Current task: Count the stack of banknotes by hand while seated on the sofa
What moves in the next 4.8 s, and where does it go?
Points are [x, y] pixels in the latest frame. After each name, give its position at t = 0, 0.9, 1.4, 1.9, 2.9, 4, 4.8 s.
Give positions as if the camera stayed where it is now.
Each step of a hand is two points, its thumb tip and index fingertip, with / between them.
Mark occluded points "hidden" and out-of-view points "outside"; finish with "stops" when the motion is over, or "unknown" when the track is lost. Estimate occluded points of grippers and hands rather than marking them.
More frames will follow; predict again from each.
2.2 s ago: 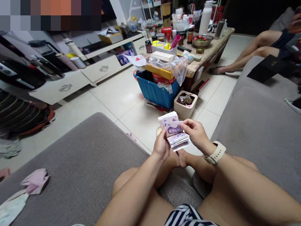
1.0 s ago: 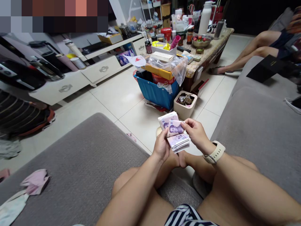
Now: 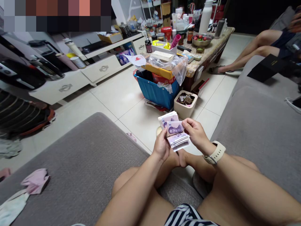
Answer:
right hand: [182, 122]/[183, 128] [180, 124]/[183, 128] [179, 125]/[183, 129] [178, 126]/[181, 129] [178, 127]/[179, 129] [179, 124]/[181, 130] [179, 124]/[185, 129]

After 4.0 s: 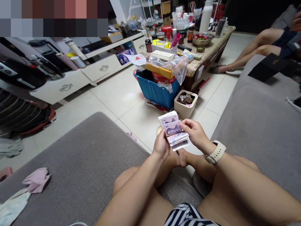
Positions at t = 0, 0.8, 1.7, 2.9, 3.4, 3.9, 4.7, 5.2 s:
left hand: [168, 126]/[173, 124] [173, 129]/[176, 128] [167, 127]/[174, 124] [167, 127]/[172, 125] [164, 127]/[170, 126] unknown
right hand: [180, 124]/[181, 129] [180, 123]/[185, 128] [179, 126]/[179, 129] [188, 125]/[176, 128] unknown

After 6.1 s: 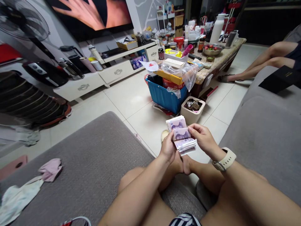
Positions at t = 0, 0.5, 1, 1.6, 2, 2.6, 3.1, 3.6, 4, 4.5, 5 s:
left hand: [175, 129]/[180, 128] [179, 131]/[183, 131] [180, 132]/[184, 133] [175, 129]/[181, 128] [175, 129]/[181, 127] [179, 131]/[183, 130] [181, 133]/[182, 130] [176, 130]/[181, 128] [175, 130]/[180, 128] [177, 131]/[181, 128] [180, 133]/[182, 131]
right hand: [188, 128]/[188, 133] [188, 128]/[192, 129] [188, 127]/[191, 132] [188, 129]/[190, 132] [187, 129]/[189, 131] [187, 130]/[192, 132] stops

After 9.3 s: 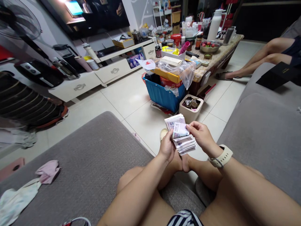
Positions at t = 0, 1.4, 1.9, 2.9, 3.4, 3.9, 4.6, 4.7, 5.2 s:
stack of purple banknotes: [180, 134] [180, 134] [180, 134] [177, 124] [174, 118] [177, 139] [196, 186] [192, 183] [182, 146]
left hand: [174, 128]/[178, 126] [177, 131]/[179, 130] [177, 131]/[180, 131] [170, 119]/[174, 118] [168, 113]/[172, 113] [172, 131]/[175, 133] unknown
right hand: [186, 125]/[189, 131] [187, 125]/[190, 130] [186, 126]/[189, 131] [184, 119]/[187, 122] [182, 113]/[183, 116] [183, 135]/[185, 138] [208, 188]/[204, 179] [205, 186]/[200, 176] [189, 141]/[188, 141]

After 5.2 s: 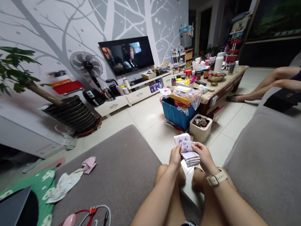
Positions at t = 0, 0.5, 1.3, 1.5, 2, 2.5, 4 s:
stack of purple banknotes: [187, 150] [183, 126] stops
left hand: [182, 143]/[186, 145] [179, 122]/[182, 123] [178, 123]/[181, 124] [179, 124]/[181, 124] [180, 124]/[182, 125] [179, 125]/[181, 124] [179, 125]/[181, 123]
right hand: [192, 145]/[192, 146] [186, 120]/[187, 122] stops

